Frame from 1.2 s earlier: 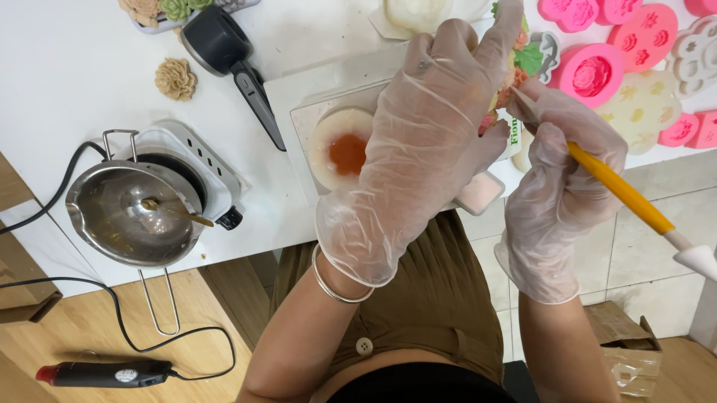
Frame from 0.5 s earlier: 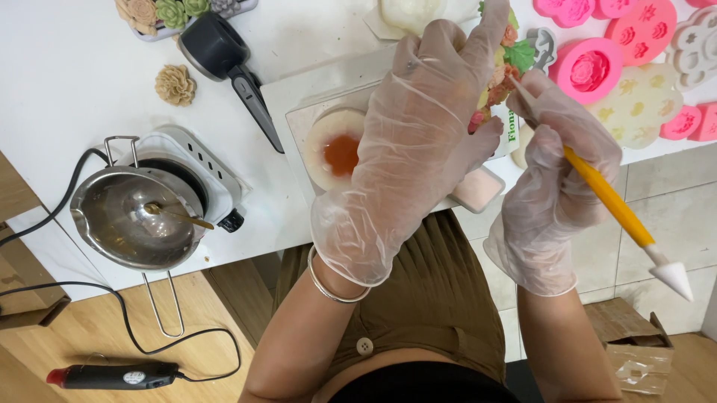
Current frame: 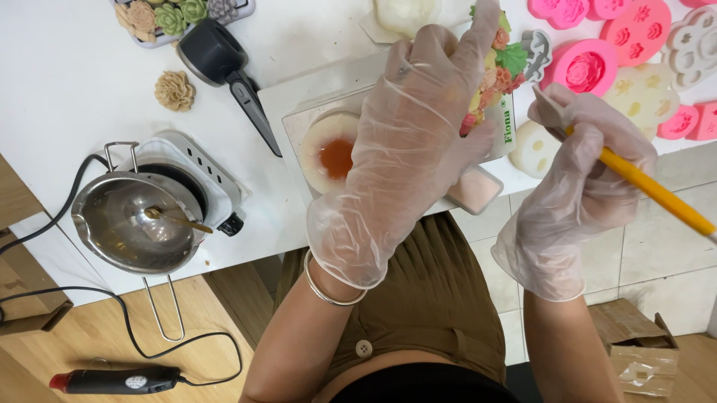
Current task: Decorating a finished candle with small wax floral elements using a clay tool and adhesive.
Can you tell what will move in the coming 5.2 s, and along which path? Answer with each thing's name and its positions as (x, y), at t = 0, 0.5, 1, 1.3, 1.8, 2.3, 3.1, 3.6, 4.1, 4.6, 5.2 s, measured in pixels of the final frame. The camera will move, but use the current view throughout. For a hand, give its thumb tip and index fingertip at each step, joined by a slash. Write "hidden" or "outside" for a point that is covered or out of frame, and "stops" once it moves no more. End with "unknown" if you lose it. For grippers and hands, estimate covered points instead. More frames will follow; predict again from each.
yellow-handled clay tool: (639, 178) (633, 168) (614, 174) (619, 179) (604, 178) (605, 183) (585, 189) (603, 200) (600, 191) (636, 172) (642, 130)
candle decorated with wax flowers: (486, 71) (485, 68) (489, 72) (488, 71) (485, 69) (486, 68) (488, 69) (486, 69) (485, 73) (505, 67) (495, 58)
left hand: (486, 118)/outside (474, 119)/outside (474, 123)/outside (472, 122)/outside (473, 119)/outside (473, 116)/outside (473, 121)/outside (472, 121)/outside (476, 125)/(475, 2) (463, 106)/(491, 5) (446, 162)/(492, 12)
right hand: (584, 132)/(578, 129) (581, 141)/(565, 142) (544, 130)/(555, 121) (549, 130)/(554, 125) (540, 131)/(548, 126) (539, 132)/(548, 120) (530, 134)/(540, 128) (546, 134)/(558, 125) (543, 138)/(549, 123) (560, 129)/(554, 129) (564, 98)/(560, 111)

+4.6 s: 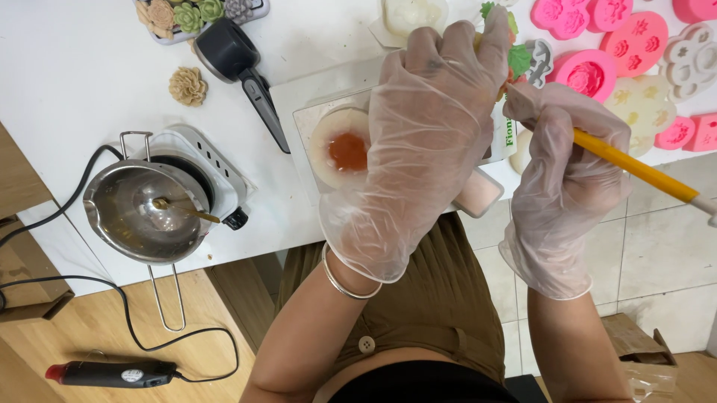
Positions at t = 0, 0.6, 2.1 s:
yellow-handled clay tool: (627, 163) (633, 124) (631, 103)
candle decorated with wax flowers: (504, 65) (495, 56) (492, 53)
left hand: (463, 103)/(492, 4) (446, 157)/(493, 11) (466, 99)/(493, 9)
right hand: (555, 122)/(550, 124) (560, 93)/(556, 107) (588, 83)/(568, 94)

